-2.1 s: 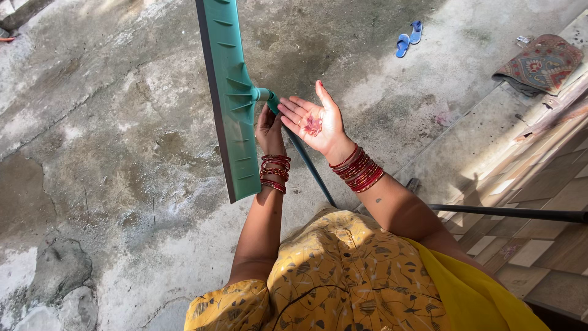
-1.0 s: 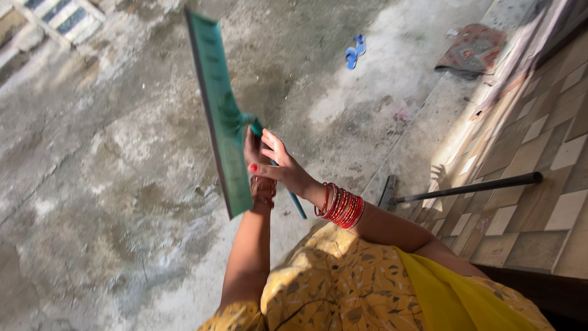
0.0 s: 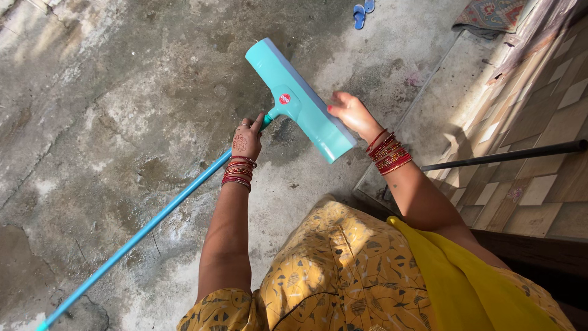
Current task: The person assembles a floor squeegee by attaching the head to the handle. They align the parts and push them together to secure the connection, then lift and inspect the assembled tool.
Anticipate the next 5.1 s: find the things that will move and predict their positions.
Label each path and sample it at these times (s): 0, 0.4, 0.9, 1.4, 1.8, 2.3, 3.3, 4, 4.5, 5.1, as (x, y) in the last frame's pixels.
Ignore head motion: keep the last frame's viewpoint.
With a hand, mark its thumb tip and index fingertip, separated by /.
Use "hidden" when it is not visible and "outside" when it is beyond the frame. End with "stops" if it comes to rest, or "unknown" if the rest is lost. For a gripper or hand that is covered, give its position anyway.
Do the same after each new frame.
teal floor squeegee with blue handle: (274, 113) (273, 115) (292, 129) (299, 147) (308, 150) (324, 162) (324, 163) (324, 158) stops
left hand: (258, 133)/(263, 113) (263, 140)/(263, 118) (277, 154)/(280, 133) (285, 167)/(290, 146) (292, 170)/(297, 150) (307, 181)/(313, 162) (308, 180)/(313, 163) (308, 178)/(312, 159) (308, 175)/(311, 154) (309, 176)/(311, 154)
right hand: (329, 106)/(333, 91) (325, 93)/(298, 109) (316, 111)/(297, 122) (320, 116)/(300, 127) (303, 166)/(301, 175) (314, 165)/(309, 173) (315, 165)/(311, 173) (316, 162)/(310, 168) stops

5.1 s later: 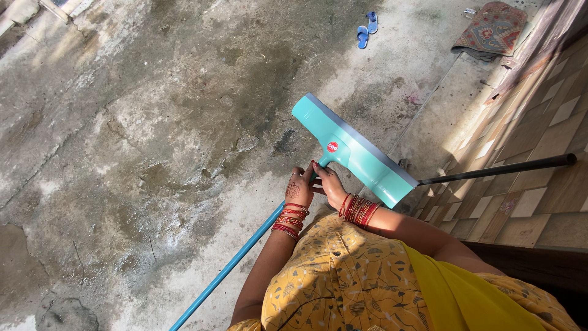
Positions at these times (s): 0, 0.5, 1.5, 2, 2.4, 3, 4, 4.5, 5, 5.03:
teal floor squeegee with blue handle: (324, 162) (323, 162) (271, 125) (288, 155) (286, 153) (290, 157) (281, 156) (277, 151) (291, 150) (291, 152)
black floor squeegee: (487, 172) (487, 172) (477, 140) (427, 86) (419, 48) (418, 52) (432, 45) (415, 166) (428, 103) (429, 95)
left hand: (309, 182)/(312, 161) (309, 181)/(312, 161) (265, 148)/(263, 125) (281, 176)/(279, 155) (282, 176)/(278, 153) (284, 178)/(281, 155) (278, 179)/(273, 155) (274, 173)/(271, 148) (284, 172)/(283, 148) (285, 172)/(283, 148)
right hand: (316, 165)/(311, 172) (315, 165)/(310, 172) (489, 137)/(493, 132) (436, 124)/(447, 138) (417, 99)/(418, 110) (412, 102)/(405, 109) (414, 105)/(400, 117) (407, 203)/(392, 217) (420, 124)/(405, 138) (422, 116)/(407, 130)

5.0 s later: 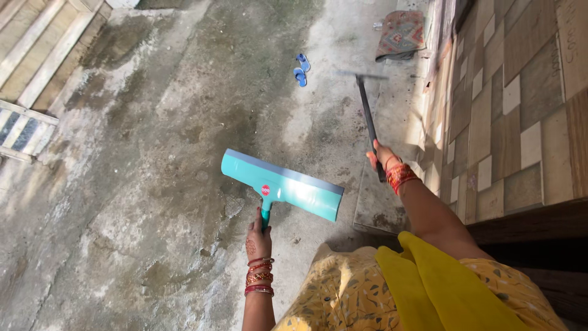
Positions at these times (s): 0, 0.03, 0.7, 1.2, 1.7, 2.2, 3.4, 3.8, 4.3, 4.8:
teal floor squeegee with blue handle: (266, 206) (267, 208) (270, 207) (272, 208) (265, 207) (273, 206) (273, 212) (277, 213) (278, 191) (295, 142)
black floor squeegee: (369, 120) (366, 113) (330, 77) (329, 79) (359, 118) (382, 160) (362, 125) (371, 131) (386, 179) (396, 206)
left hand: (268, 228)/(258, 207) (269, 229)/(258, 207) (270, 229)/(261, 207) (271, 230)/(262, 207) (266, 230)/(256, 209) (274, 228)/(264, 206) (273, 234)/(264, 212) (275, 234)/(268, 210) (275, 213)/(271, 189) (285, 160)/(289, 136)
right hand: (373, 136)/(366, 153) (371, 128)/(363, 145) (345, 73)/(331, 87) (339, 77)/(334, 82) (372, 152)/(376, 163) (388, 184)/(378, 198) (373, 169)/(374, 180) (380, 180)/(381, 188) (393, 236)/(402, 239) (410, 238)/(414, 244)

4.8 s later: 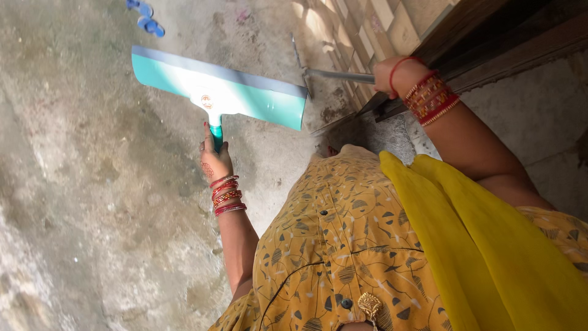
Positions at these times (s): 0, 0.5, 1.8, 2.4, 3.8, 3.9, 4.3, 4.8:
teal floor squeegee with blue handle: (215, 121) (211, 109) (151, 91) (168, 129) (145, 198) (144, 195) (136, 171) (141, 146)
black floor squeegee: (342, 76) (328, 81) (399, 156) (356, 106) (315, 84) stops
left hand: (225, 144)/(204, 123) (226, 129)/(200, 111) (180, 93)/(167, 98) (186, 120)/(170, 123) (171, 181)/(173, 180) (162, 182)/(167, 180) (121, 204)/(153, 191) (139, 152)/(164, 124)
right hand: (377, 88)/(385, 89) (362, 88)/(364, 90) (432, 151)/(425, 148) (366, 60)/(370, 62) (327, 155)/(333, 146) (329, 156)/(335, 147) (341, 146)/(349, 139) (348, 150)/(357, 144)

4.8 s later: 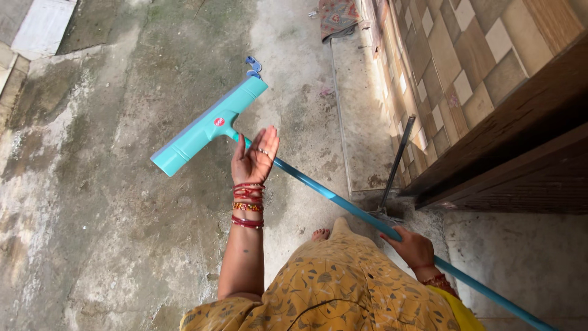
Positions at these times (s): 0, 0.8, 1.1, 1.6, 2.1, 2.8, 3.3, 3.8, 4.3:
teal floor squeegee with blue handle: (232, 133) (212, 120) (226, 125) (228, 115) (237, 176) (229, 134) (230, 131) (222, 161) (212, 190)
left hand: (238, 135)/(263, 129) (233, 135)/(258, 130) (222, 138)/(241, 130) (226, 131)/(237, 137) (230, 160)/(236, 162) (239, 167)/(242, 163) (248, 165)/(253, 165) (200, 163)/(218, 158) (184, 188)/(193, 178)
right hand: (382, 236)/(392, 236) (364, 221)/(373, 218) (374, 228)/(385, 227) (377, 230)/(387, 229) (400, 244)/(415, 242) (343, 200)/(349, 217) (335, 198)/(343, 214) (386, 214)/(398, 233) (380, 225)/(385, 223)

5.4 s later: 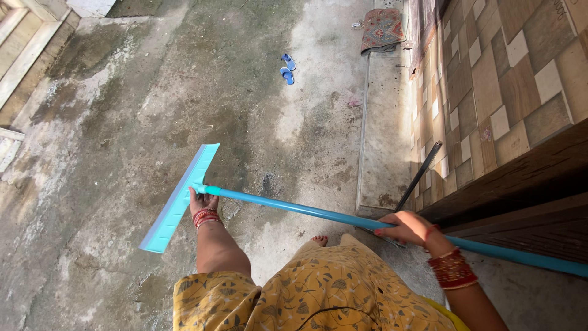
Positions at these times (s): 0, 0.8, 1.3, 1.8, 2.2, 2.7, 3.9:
teal floor squeegee with blue handle: (204, 188) (224, 172) (207, 153) (213, 144) (219, 147) (238, 152) (266, 152)
left hand: (185, 182)/(200, 179) (199, 167)/(209, 164) (192, 149)/(207, 146) (200, 142)/(213, 142) (205, 147)/(219, 143) (225, 151)/(239, 146) (256, 148)/(268, 149)
right hand: (377, 234)/(378, 227) (382, 245)/(383, 240) (374, 166)/(355, 162) (365, 143)/(335, 152) (436, 134)/(359, 120) (351, 159)/(329, 173) (334, 180)/(336, 194)

